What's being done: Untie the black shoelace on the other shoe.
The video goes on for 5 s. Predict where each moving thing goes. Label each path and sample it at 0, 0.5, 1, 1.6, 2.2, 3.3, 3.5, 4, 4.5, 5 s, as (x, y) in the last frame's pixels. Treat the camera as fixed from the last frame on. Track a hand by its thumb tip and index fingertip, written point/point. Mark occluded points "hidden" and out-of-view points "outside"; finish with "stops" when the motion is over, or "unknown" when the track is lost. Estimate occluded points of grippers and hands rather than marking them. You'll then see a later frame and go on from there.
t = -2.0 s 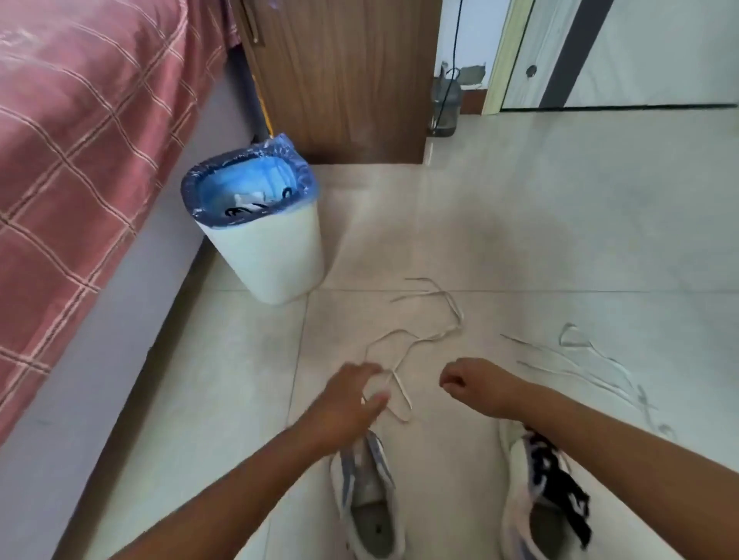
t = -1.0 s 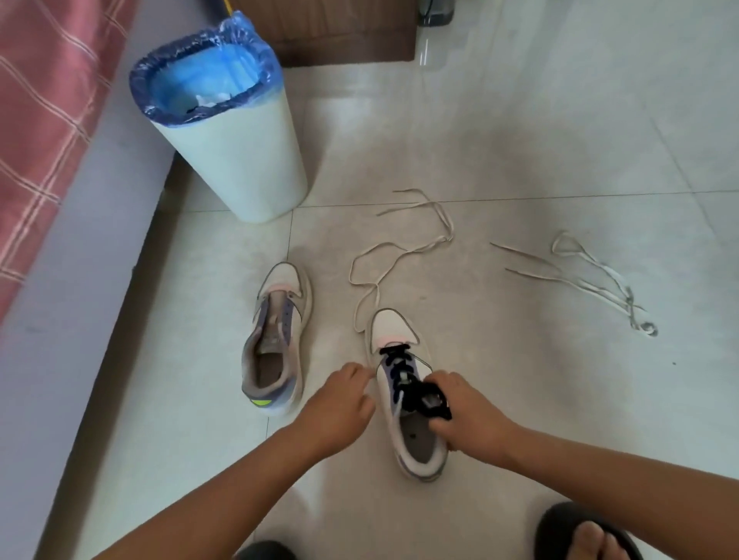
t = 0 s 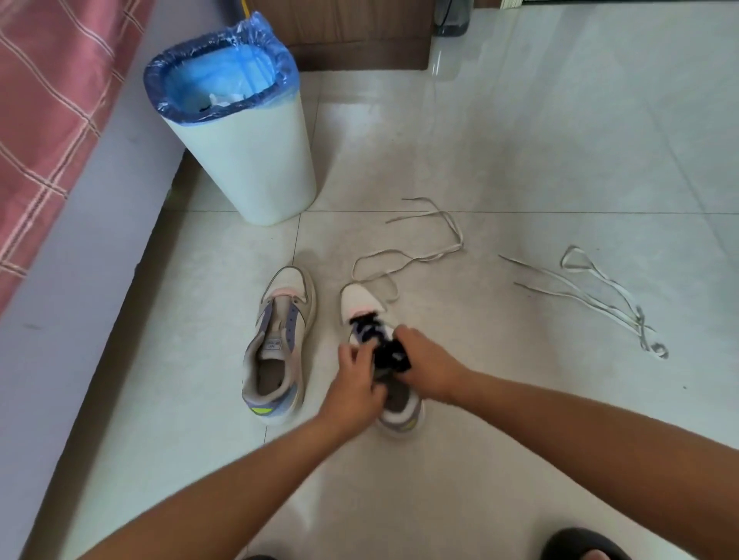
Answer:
white sneaker with black lace: (381, 358) (555, 330) (531, 375) (444, 395) (420, 394) (420, 394) (420, 394) (416, 379) stops
black shoelace: (381, 344) (572, 305) (531, 350) (449, 377) (425, 380) (432, 384) (438, 380) (442, 362) (429, 349) (423, 347)
left hand: (380, 379)/(377, 332) (389, 417)/(400, 407) (420, 424)/(435, 424) (430, 388)/(430, 359) (414, 379)/(410, 378) (393, 379)/(391, 386) (394, 381)/(390, 388) (382, 383)/(388, 382) (399, 257)/(415, 258) (419, 328)/(407, 330)
right hand: (387, 364)/(394, 345) (565, 326)/(570, 317) (548, 375)/(540, 342) (458, 406)/(462, 386) (449, 402)/(444, 395) (499, 347)/(502, 347) (594, 282)/(596, 282) (670, 254)/(673, 253) (432, 393)/(430, 319) (420, 374)/(423, 334)

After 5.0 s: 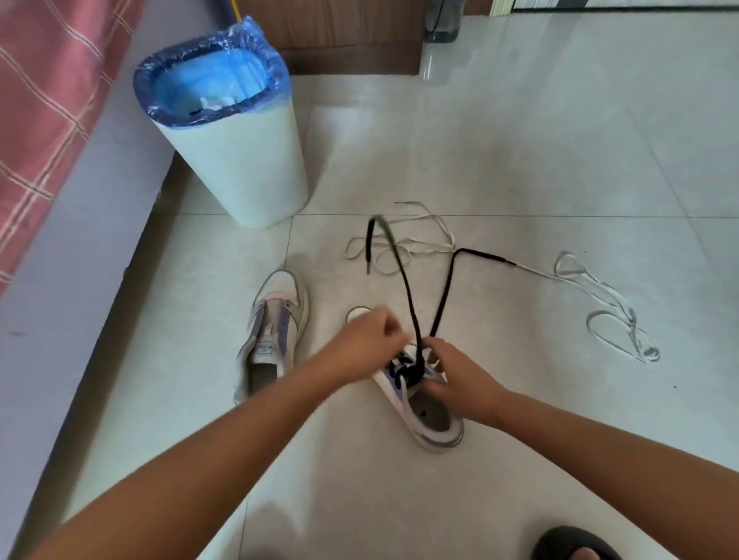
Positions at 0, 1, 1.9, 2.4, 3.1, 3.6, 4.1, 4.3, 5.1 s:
black shoelace: (416, 352) (408, 364) (427, 365) (432, 367) (416, 358) (414, 359) (412, 359) (414, 362) (412, 354)
left hand: (412, 333)/(400, 335) (284, 334)/(284, 329) (412, 361)/(392, 372) (388, 367)/(393, 368) (381, 349)/(374, 358) (375, 340)/(361, 348) (335, 315)/(331, 315) (385, 346)/(371, 376) (315, 301)/(311, 296)
right hand: (413, 379)/(416, 339) (431, 386)/(431, 364) (482, 323)/(483, 328) (441, 402)/(455, 394) (438, 394)/(448, 386) (436, 397)/(447, 391) (438, 400)/(449, 393) (436, 398)/(448, 392) (440, 400)/(453, 396)

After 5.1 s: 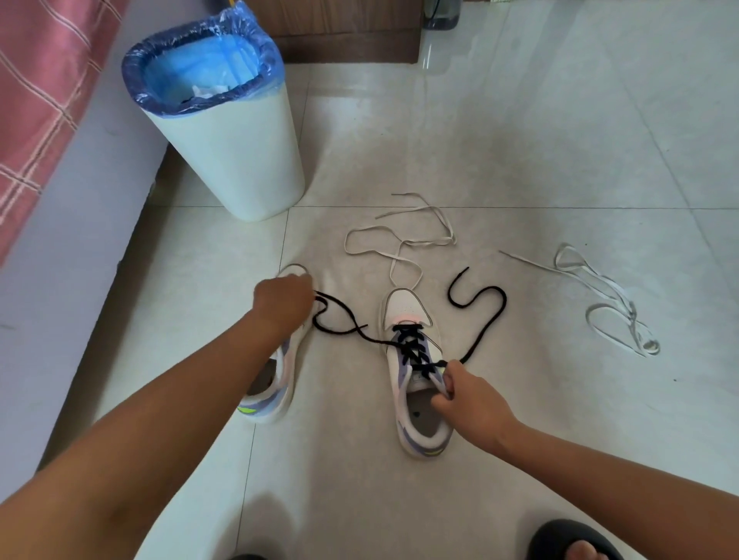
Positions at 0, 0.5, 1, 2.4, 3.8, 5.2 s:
white sneaker with black lace: (416, 374) (418, 373) (418, 374) (396, 380) (396, 369) (396, 369)
black shoelace: (409, 346) (418, 349) (418, 347) (391, 354) (392, 346) (394, 344)
left hand: (310, 293)/(306, 289) (428, 373)/(416, 350) (430, 381)/(432, 362) (378, 409)/(367, 393) (370, 412)/(370, 409) (378, 404)/(367, 396)
right hand: (436, 393)/(449, 388) (423, 378)/(426, 356) (417, 344)/(427, 356) (398, 377)/(410, 380) (407, 352)/(424, 372) (417, 354)/(427, 372)

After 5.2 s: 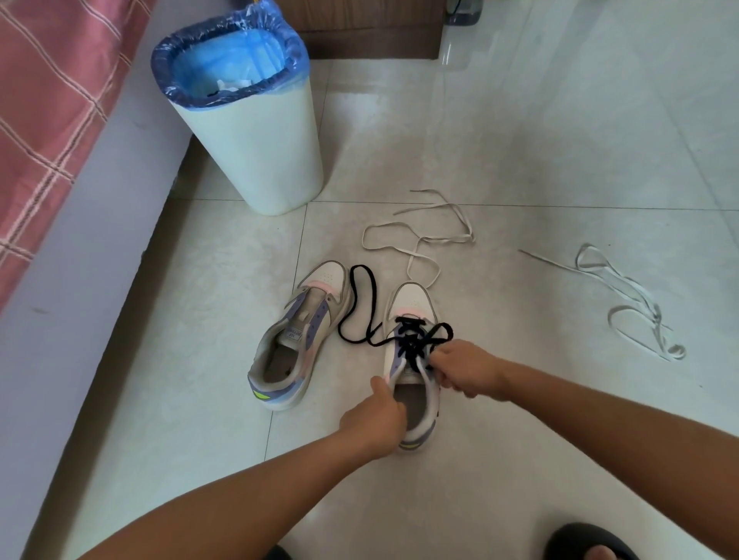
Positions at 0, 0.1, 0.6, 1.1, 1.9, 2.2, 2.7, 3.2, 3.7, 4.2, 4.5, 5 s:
white sneaker with black lace: (411, 366) (408, 367) (409, 367) (404, 368) (418, 382) (419, 383) (421, 385) (422, 385) stops
black shoelace: (411, 341) (411, 340) (408, 341) (406, 338) (415, 358) (412, 358) (407, 366) (422, 367) (422, 364) (422, 360) stops
left hand: (393, 400)/(382, 392) (393, 401)/(381, 394) (391, 399)/(378, 391) (391, 384)/(377, 387) (394, 379)/(399, 361) (402, 377)/(409, 373) (352, 464)/(351, 454) (318, 520)/(322, 473) (415, 364)/(399, 377) (393, 358)/(382, 351) (398, 366)/(393, 376) (397, 355)/(385, 367)
right hand: (434, 352)/(444, 370) (459, 320)/(463, 342) (440, 344)/(445, 360) (441, 329)/(459, 347) (446, 383)/(433, 369) (454, 400)/(440, 379) (431, 385)/(416, 389) (608, 342)/(638, 348) (438, 403)/(464, 402) (446, 393)/(457, 384) stops

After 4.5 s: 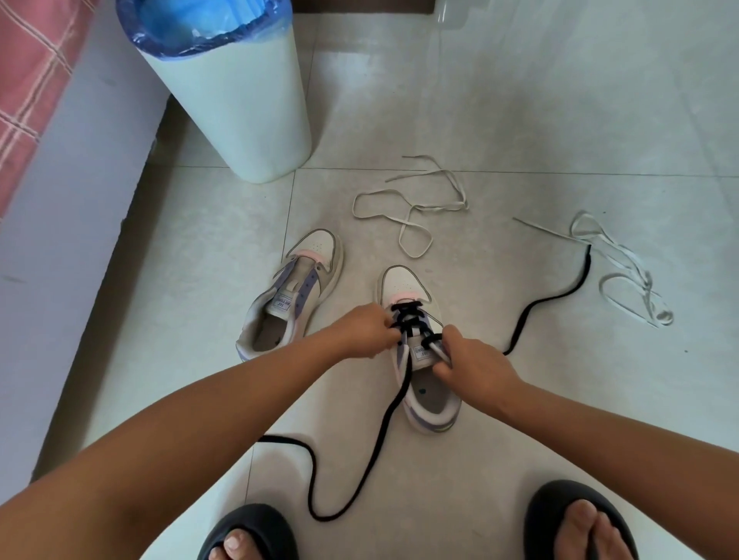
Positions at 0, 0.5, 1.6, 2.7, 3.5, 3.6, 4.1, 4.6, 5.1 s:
black shoelace: (412, 324) (413, 325) (414, 323) (412, 319) (420, 323) (420, 323) (432, 312) (419, 311) (420, 315)
left hand: (391, 333)/(385, 343) (389, 323)/(377, 334) (380, 297)/(365, 321) (319, 282)/(315, 286) (421, 341)/(399, 357) (425, 356)/(402, 358) (441, 327)/(432, 326) (413, 314)/(400, 311) (393, 343)/(384, 335)
right hand: (436, 358)/(448, 349) (436, 358)/(448, 348) (438, 358)/(450, 350) (445, 360)/(457, 350) (433, 326)/(445, 330) (427, 341)/(444, 342) (450, 254)/(452, 275) (424, 202)/(417, 197) (428, 331)/(438, 352)

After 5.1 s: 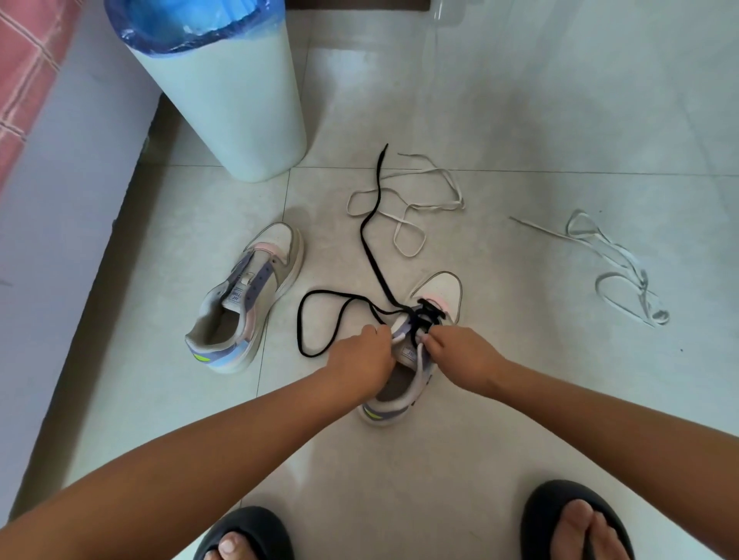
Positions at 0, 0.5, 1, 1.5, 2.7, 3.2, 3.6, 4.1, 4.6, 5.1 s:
black shoelace: (416, 315) (410, 316) (402, 321) (402, 318) (401, 318) (404, 316) (406, 313) (405, 321) (407, 318) (418, 316)
left hand: (389, 344)/(379, 336) (378, 349)/(374, 340) (369, 358)/(367, 347) (370, 356)/(367, 345) (371, 357)/(364, 346) (376, 355)/(365, 349) (395, 332)/(382, 315) (379, 346)/(395, 323) (376, 356)/(388, 335) (407, 350)/(401, 332)
right hand: (423, 332)/(434, 353) (421, 328)/(434, 357) (418, 332)/(432, 357) (421, 322)/(438, 345) (410, 345)/(422, 361) (495, 277)/(495, 296) (412, 335)/(423, 313) (443, 346)/(428, 321) (436, 347)/(432, 327) (446, 350)/(448, 332)

